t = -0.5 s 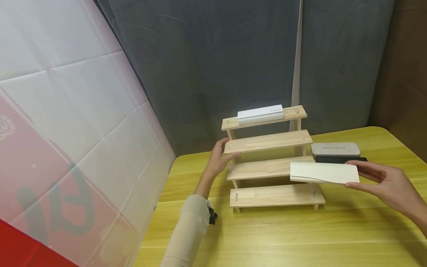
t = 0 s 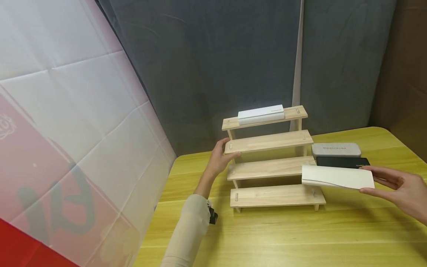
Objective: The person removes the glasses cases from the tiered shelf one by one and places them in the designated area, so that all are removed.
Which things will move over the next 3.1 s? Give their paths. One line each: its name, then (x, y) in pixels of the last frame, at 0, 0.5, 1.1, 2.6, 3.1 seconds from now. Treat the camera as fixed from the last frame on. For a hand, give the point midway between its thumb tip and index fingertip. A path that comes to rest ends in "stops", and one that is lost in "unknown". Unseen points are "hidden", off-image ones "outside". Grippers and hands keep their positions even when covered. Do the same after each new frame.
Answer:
cream white glasses case: (338, 177) (349, 179) (359, 180) (349, 183) hidden
right hand: (350, 176) (362, 178) (372, 179) (358, 181) unknown

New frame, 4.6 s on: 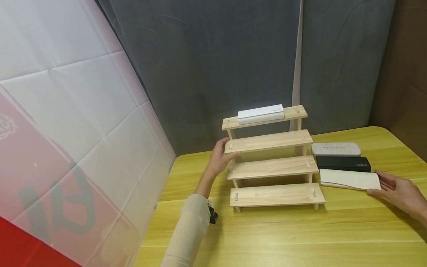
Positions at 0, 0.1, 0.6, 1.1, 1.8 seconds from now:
right hand: (361, 178) (361, 178) (361, 176) (364, 168) unknown

